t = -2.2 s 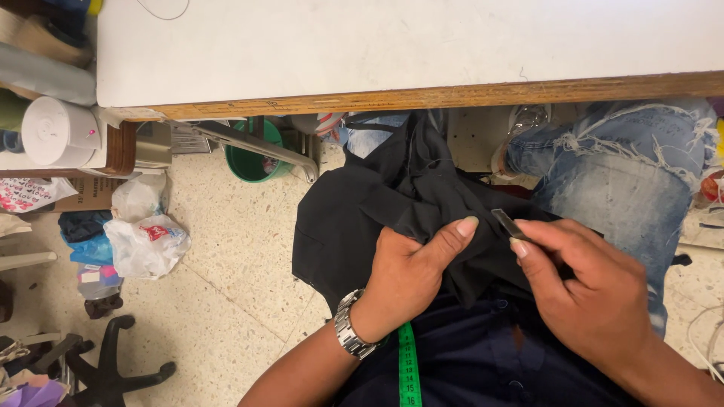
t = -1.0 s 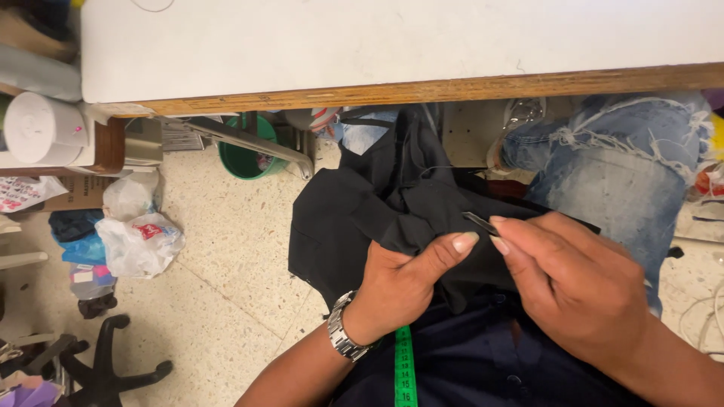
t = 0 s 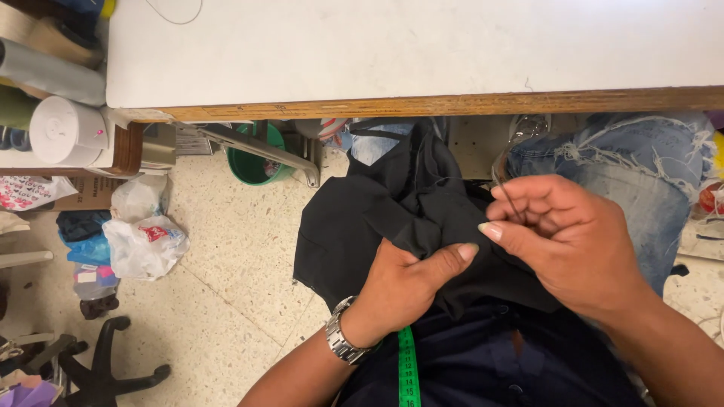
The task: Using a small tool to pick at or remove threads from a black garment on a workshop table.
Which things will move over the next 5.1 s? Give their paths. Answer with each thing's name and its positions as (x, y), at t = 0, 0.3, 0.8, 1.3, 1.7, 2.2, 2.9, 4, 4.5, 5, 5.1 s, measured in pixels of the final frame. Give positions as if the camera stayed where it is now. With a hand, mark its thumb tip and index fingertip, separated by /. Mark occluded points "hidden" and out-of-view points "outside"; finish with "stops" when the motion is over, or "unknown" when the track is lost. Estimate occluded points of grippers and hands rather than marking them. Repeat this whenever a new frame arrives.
black garment: (405, 220) (401, 218) (405, 218) (403, 220) (403, 222) (404, 221) (397, 224) (394, 224) (397, 224) (389, 222) (390, 222)
small metal blade tool: (507, 197) (507, 206) (521, 237) (500, 244) (500, 244) (522, 261) (492, 256) (489, 250) (547, 238) (539, 227) (541, 227)
left hand: (471, 245)/(455, 255) (500, 254)/(497, 230) (483, 242)/(469, 249) (490, 252)/(485, 256) (496, 255)/(492, 263) (491, 265)/(489, 270) (487, 272)/(489, 265) (476, 265)/(480, 264) (478, 262)/(434, 292) (470, 257)/(470, 249) (495, 278)/(497, 249)
right hand: (488, 231)/(497, 192) (485, 224)/(500, 192) (534, 256)/(537, 233) (521, 260)/(520, 240) (521, 257)/(519, 240) (538, 269)/(535, 260) (516, 268)/(512, 251) (517, 266)/(511, 247) (543, 256)/(549, 232) (497, 231)/(502, 211) (497, 228)/(505, 210)

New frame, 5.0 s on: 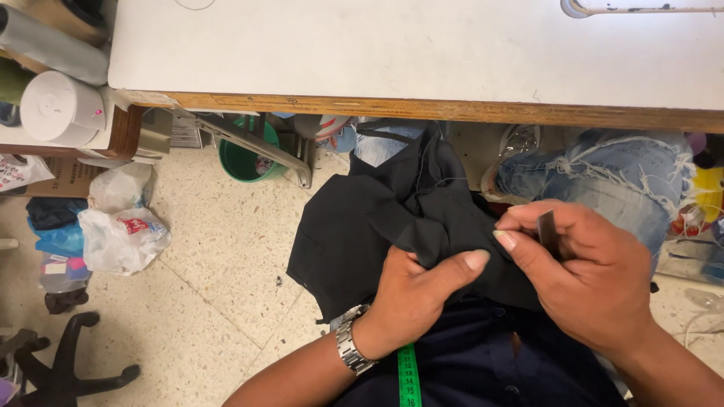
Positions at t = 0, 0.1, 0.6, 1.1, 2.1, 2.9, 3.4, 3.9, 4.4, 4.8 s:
black garment: (402, 218) (403, 218) (416, 222) (429, 221) (443, 224) (424, 224) (434, 225) (445, 227) stops
small metal blade tool: (547, 231) (550, 230) (576, 243) (523, 255) (554, 276) (540, 225) (580, 243) (542, 271) (541, 271) (536, 267)
left hand: (483, 255)/(483, 248) (507, 275)/(508, 249) (511, 258)/(476, 284) (518, 264)/(509, 270) (524, 276)/(514, 280) (498, 290)/(459, 289) (525, 274)/(469, 298) (523, 270)/(471, 301) (534, 273)/(477, 302) (533, 274)/(496, 305)
right hand: (506, 233)/(512, 214) (506, 229)/(515, 213) (569, 256)/(562, 217) (544, 272)/(546, 254) (572, 291)/(578, 274) (527, 248)/(528, 227) (562, 261)/(575, 235) (556, 290)/(566, 272) stops

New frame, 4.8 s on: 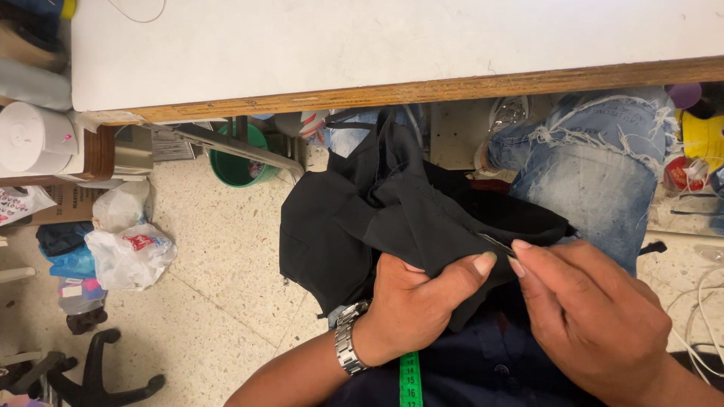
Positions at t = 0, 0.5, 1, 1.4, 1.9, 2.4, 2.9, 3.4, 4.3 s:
black garment: (398, 213) (398, 213) (392, 210) (384, 213) (383, 214) (378, 216) (353, 214) (354, 206) (365, 210)
small metal blade tool: (498, 243) (507, 257) (544, 259) (485, 237) (498, 251) (514, 214) (477, 275) (457, 323) (521, 275)
left hand: (486, 251)/(453, 286) (494, 261)/(475, 288) (477, 252)/(465, 265) (468, 247)/(426, 291) (468, 260)/(468, 277) (459, 254)/(459, 266) (450, 229)/(391, 264) (465, 218)/(403, 246) (446, 219)/(394, 251)
right hand: (522, 259)/(521, 245) (525, 267)/(529, 259) (562, 274)/(562, 257) (510, 256)/(508, 235) (525, 280)/(520, 255) (501, 247)/(512, 200) (481, 235)/(472, 235) (461, 275)/(448, 258) (484, 233)/(486, 234)

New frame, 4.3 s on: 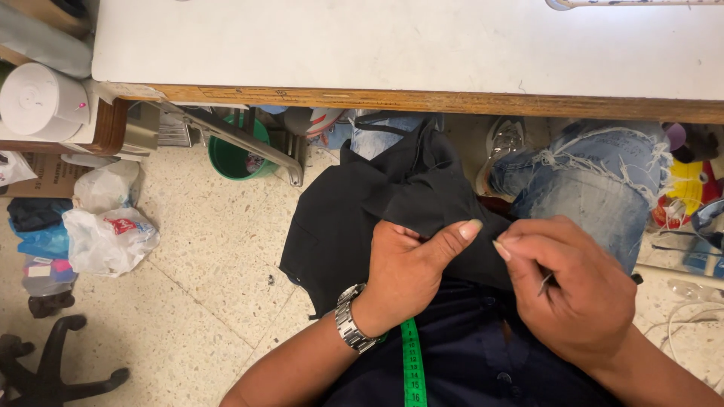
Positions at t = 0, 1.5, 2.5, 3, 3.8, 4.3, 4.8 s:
black garment: (396, 208) (401, 203) (414, 210) (436, 212) stops
small metal blade tool: (545, 284) (566, 260) (579, 227) (600, 230) (539, 246) (533, 244) (534, 250)
left hand: (478, 223)/(424, 250) (472, 217)/(417, 247) (531, 267)/(535, 236) (544, 263)/(525, 272) (523, 246)/(510, 261) (525, 251)/(506, 266) (526, 268)/(523, 279)
right hand: (509, 241)/(514, 242) (518, 240)/(513, 237) (520, 221)/(525, 200) (538, 230)/(552, 191) (552, 261)/(561, 248) (552, 257)/(558, 247) (564, 263)/(560, 256)

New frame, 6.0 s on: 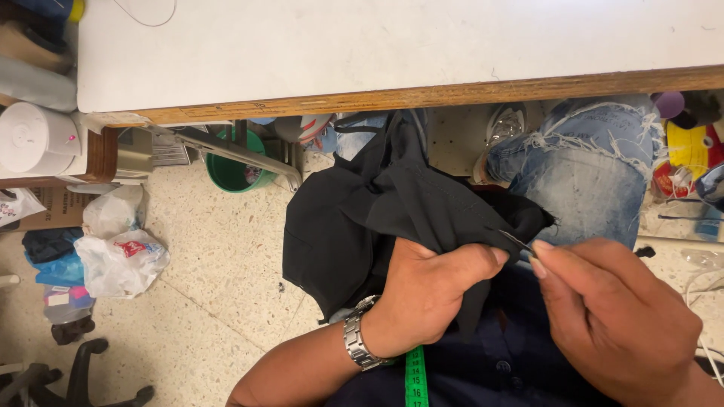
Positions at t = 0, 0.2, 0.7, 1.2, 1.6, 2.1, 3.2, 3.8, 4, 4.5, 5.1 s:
black garment: (400, 208) (400, 209) (394, 211) (393, 208) (403, 207) (419, 209) (418, 212) (419, 214) (419, 214) stops
small metal blade tool: (516, 241) (510, 239) (547, 262) (522, 199) (523, 194) (570, 238) (522, 241) (539, 259) (552, 261) (520, 249) (578, 251)
left hand: (497, 264)/(505, 267) (504, 262)/(504, 274) (495, 252)/(483, 267) (482, 255)/(449, 270) (510, 248)/(482, 270) (517, 238)/(446, 272) (511, 254)/(477, 283) (513, 261)/(505, 266) (511, 257)/(509, 265) (509, 257)/(483, 288) (497, 252)/(488, 265)
right hand: (541, 266)/(542, 246) (541, 255)/(535, 241) (563, 281)/(565, 258) (508, 230)/(522, 186) (508, 226)/(523, 177) (581, 256)/(588, 232) (546, 251)/(550, 241) (561, 269)/(562, 260) (571, 284)/(573, 254) (544, 270)/(543, 246) (579, 266)/(595, 242)

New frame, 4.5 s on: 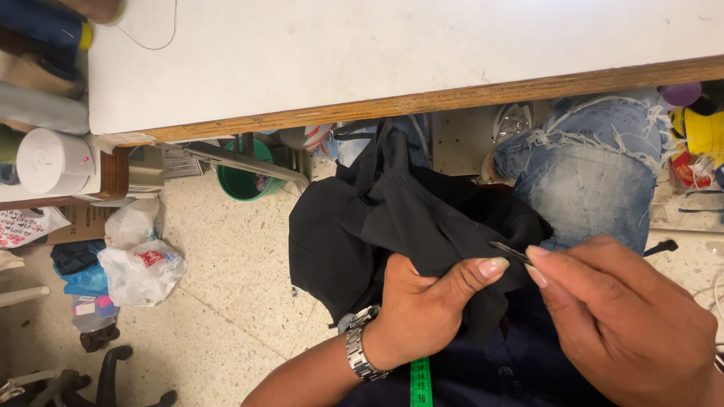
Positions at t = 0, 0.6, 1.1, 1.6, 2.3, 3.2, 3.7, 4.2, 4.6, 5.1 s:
small metal blade tool: (511, 252) (572, 252) (564, 243) (599, 256) (541, 242) (532, 244) (527, 268) (553, 257) (525, 255) (527, 265)
left hand: (499, 261)/(475, 293) (487, 257)/(480, 269) (473, 232)/(458, 255) (523, 258)/(494, 279) (516, 248)/(497, 275) (515, 260)/(517, 267) (507, 261)/(505, 265) (499, 250)/(480, 278) (500, 259)/(508, 260) (502, 267)/(505, 266)
right hand: (537, 273)/(534, 248) (574, 267)/(589, 243) (512, 262)/(531, 214) (546, 261)/(554, 200) (557, 273)/(565, 241) (554, 266)/(556, 241) (543, 287)/(544, 266) (565, 282)/(573, 252) (546, 274)/(546, 252) (543, 289)/(544, 265)

